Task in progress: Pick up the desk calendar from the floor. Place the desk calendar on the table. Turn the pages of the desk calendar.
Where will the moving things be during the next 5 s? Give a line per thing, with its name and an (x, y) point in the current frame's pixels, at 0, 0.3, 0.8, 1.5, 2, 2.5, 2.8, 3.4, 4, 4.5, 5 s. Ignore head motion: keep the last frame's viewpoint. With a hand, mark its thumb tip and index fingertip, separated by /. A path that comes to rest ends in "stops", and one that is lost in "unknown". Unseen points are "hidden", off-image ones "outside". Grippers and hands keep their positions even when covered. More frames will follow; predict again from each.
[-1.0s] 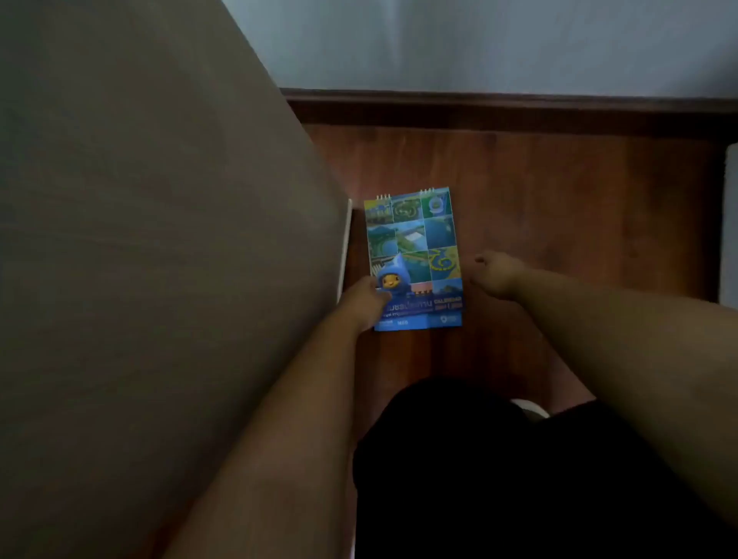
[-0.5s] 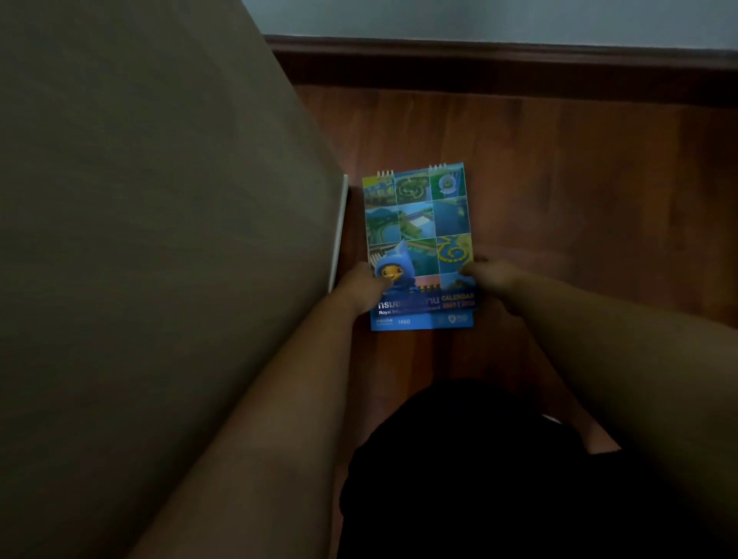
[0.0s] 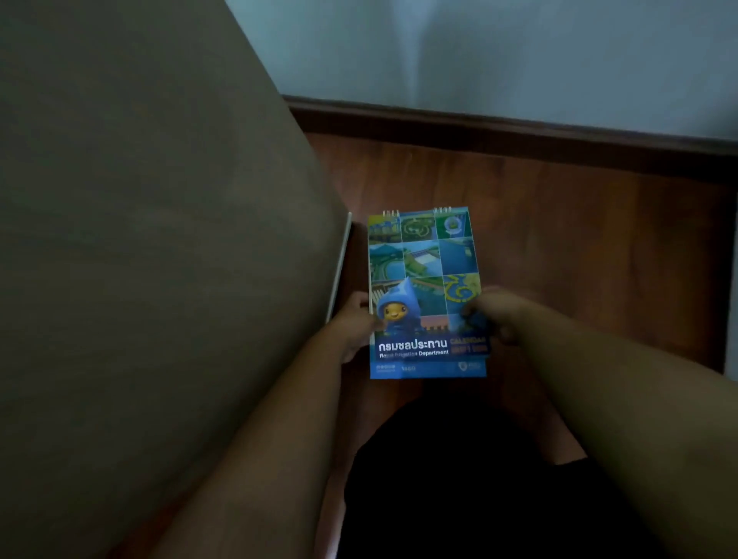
blue spiral-bound desk calendar: (424, 293) (488, 237) hidden hidden hidden hidden hidden hidden hidden hidden hidden
left hand: (386, 327)/(375, 301) (432, 333)/(391, 259) unknown
right hand: (464, 319)/(465, 311) (554, 245)/(565, 220) unknown

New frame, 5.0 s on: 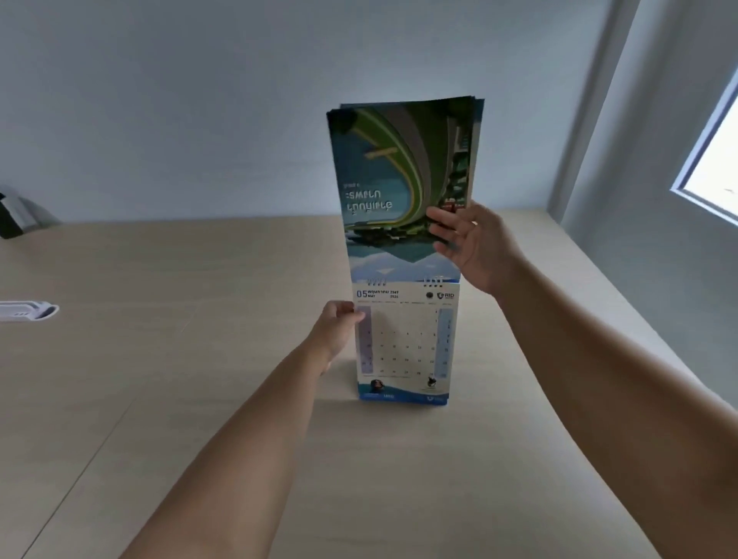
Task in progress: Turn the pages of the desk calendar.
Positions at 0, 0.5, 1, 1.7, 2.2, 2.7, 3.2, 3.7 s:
blue spiral-bound desk calendar: (405, 337) (420, 342) (423, 343) (429, 357) (440, 365) (425, 348) (424, 346) (411, 303)
left hand: (364, 312)/(356, 309) (368, 307)/(388, 315) (374, 312)/(392, 318) (371, 315)/(392, 317) (381, 308)/(388, 321) (373, 304)/(386, 313) (374, 278)/(375, 303) (368, 238)/(365, 255)
right hand: (459, 213)/(443, 210) (460, 323)/(456, 315) (456, 342)/(464, 313) (462, 348)/(473, 340) (496, 328)/(477, 340) (460, 289)/(449, 276) (465, 276)/(463, 292) (447, 241)/(452, 253)

